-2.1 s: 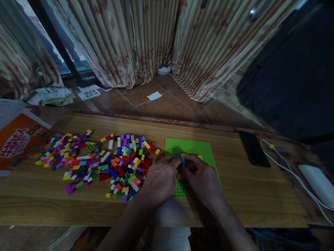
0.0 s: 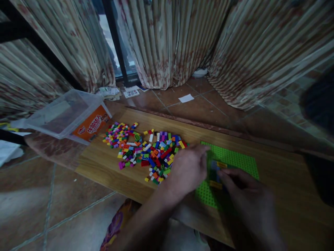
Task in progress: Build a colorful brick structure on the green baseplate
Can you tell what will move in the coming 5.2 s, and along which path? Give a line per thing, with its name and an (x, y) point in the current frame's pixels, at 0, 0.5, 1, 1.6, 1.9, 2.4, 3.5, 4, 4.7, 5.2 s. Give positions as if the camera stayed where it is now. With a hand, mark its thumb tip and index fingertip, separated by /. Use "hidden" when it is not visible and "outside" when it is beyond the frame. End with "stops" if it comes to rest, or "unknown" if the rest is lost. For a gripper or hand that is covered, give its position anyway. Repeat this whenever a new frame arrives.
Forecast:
dark green brick: hidden hidden hidden hidden hidden (180, 168) (213, 174) stops
left hand: (204, 155)/(212, 152) (162, 125)/(164, 122) (130, 118)/(130, 115) (133, 119)/(132, 115) (137, 120)/(137, 115) (144, 120)/(144, 118) (151, 120)/(150, 119) (151, 121)/(152, 119) (149, 121)/(149, 118) (145, 121)/(146, 118)
right hand: (220, 172)/(220, 173) (190, 173)/(186, 169) (192, 167)/(190, 164) (190, 166)/(189, 156) (186, 170)/(185, 157) (182, 174)/(180, 159) (220, 171)/(216, 161) (225, 171)/(223, 162) (242, 172)/(243, 163) (228, 174)/(224, 167)

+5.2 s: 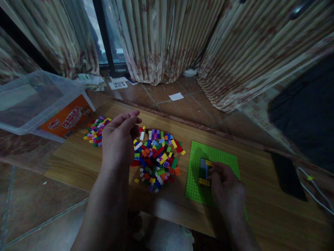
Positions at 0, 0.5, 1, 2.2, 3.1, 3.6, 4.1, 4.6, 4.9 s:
long white brick: (159, 179) (159, 179) (159, 179) (161, 175) (215, 168) (228, 171) (221, 167) (214, 166) (214, 166)
left hand: (139, 118)/(139, 114) (129, 116)/(128, 113) (128, 116)/(128, 113) (124, 116)/(124, 112) (214, 161)/(215, 162) (220, 169)/(223, 169) (219, 166)/(221, 166) (207, 162)/(212, 161) (207, 164)/(213, 162)
right hand: (217, 172)/(212, 166) (191, 176)/(187, 170) (170, 176)/(167, 170) (168, 180)/(165, 181) (224, 173)/(215, 175) (232, 175)/(227, 169) (223, 171)/(219, 170) (216, 168)/(211, 167) (216, 168)/(213, 169)

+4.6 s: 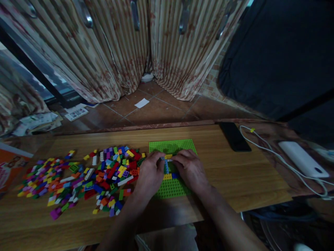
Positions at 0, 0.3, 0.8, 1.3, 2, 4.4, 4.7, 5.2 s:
red narrow brick: hidden hidden hidden hidden hidden hidden (173, 159) (179, 162)
left hand: (162, 160)/(167, 156) (162, 162)/(168, 157) (166, 165)/(170, 159) (167, 169)/(169, 162) (166, 169)/(169, 161) (136, 163)/(142, 159) (144, 161)/(150, 159) (166, 170)/(171, 164)
right hand: (173, 161)/(170, 162) (174, 161)/(172, 162) (179, 157)/(180, 151) (177, 156)/(178, 152) (176, 157)/(176, 154) (139, 179)/(137, 179) (175, 163)/(177, 159) (182, 165)/(182, 159)

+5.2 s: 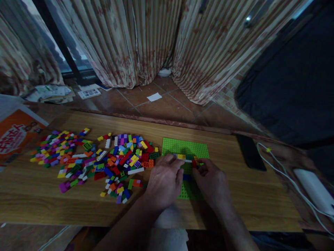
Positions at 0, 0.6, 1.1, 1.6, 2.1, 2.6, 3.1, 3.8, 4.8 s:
left hand: (181, 169)/(186, 164) (181, 171)/(186, 166) (179, 172)/(183, 166) (179, 171)/(182, 165) (177, 168)/(181, 163) (159, 147)/(162, 143) (88, 124)/(88, 124) (88, 126)/(88, 124) (106, 130)/(108, 128)
right hand: (196, 168)/(195, 162) (201, 161)/(201, 161) (195, 166)/(198, 163) (194, 166)/(197, 165) (195, 165)/(197, 164) (197, 163)/(199, 163) (162, 183)/(159, 181) (139, 172)/(137, 174) (141, 174)/(140, 175)

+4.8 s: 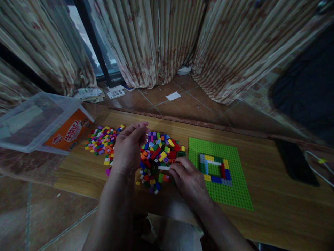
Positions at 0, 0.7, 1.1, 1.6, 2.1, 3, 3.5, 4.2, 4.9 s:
long white brick: (164, 168) (164, 167) (165, 166) (166, 168) (172, 159) (189, 164) (188, 158) (185, 154) (189, 152)
dark green brick: (181, 153) (181, 153) (181, 153) (181, 153) (174, 157) (184, 159) (190, 160) (188, 166) hidden
left hand: (148, 126)/(148, 125) (149, 126)/(149, 125) (159, 140)/(162, 142) (162, 142)/(165, 144) (173, 147)/(173, 151) (194, 156)/(195, 155) (191, 153)/(191, 151) (187, 150)/(185, 147) (186, 152)/(185, 149)
right hand: (171, 169)/(169, 169) (168, 170)/(165, 164) (170, 167)/(167, 166) (170, 170)/(167, 166) (176, 163)/(175, 159) (191, 153)/(190, 153) (196, 151)/(190, 153) (180, 160)/(176, 160) (168, 164)/(161, 160)

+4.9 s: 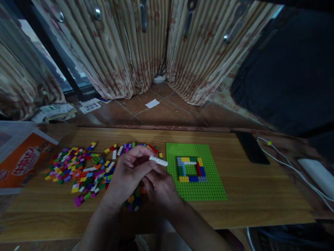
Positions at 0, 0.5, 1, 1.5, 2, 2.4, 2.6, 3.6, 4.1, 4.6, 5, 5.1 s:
long white brick: (159, 161) (186, 164) (193, 171) (191, 174) (192, 175) stops
dark green brick: hidden hidden (160, 161) (160, 161) (160, 161) (160, 161) (160, 161) (160, 161) (159, 163) (163, 160) (193, 150) (196, 151)
left hand: (156, 162)/(154, 159) (186, 168)/(182, 166) (180, 166)/(182, 164) (185, 169)/(186, 168) (186, 172)/(185, 167) stops
right hand: (144, 176)/(137, 173) (195, 167)/(191, 162) (199, 171)/(195, 172) (197, 174)/(194, 175) (199, 174)/(195, 174) (200, 175)/(196, 176) (199, 174)/(196, 176) (169, 171)/(167, 168) (165, 165)/(159, 160) (165, 162)/(163, 158) (194, 153)/(193, 149) (197, 155)/(195, 151)

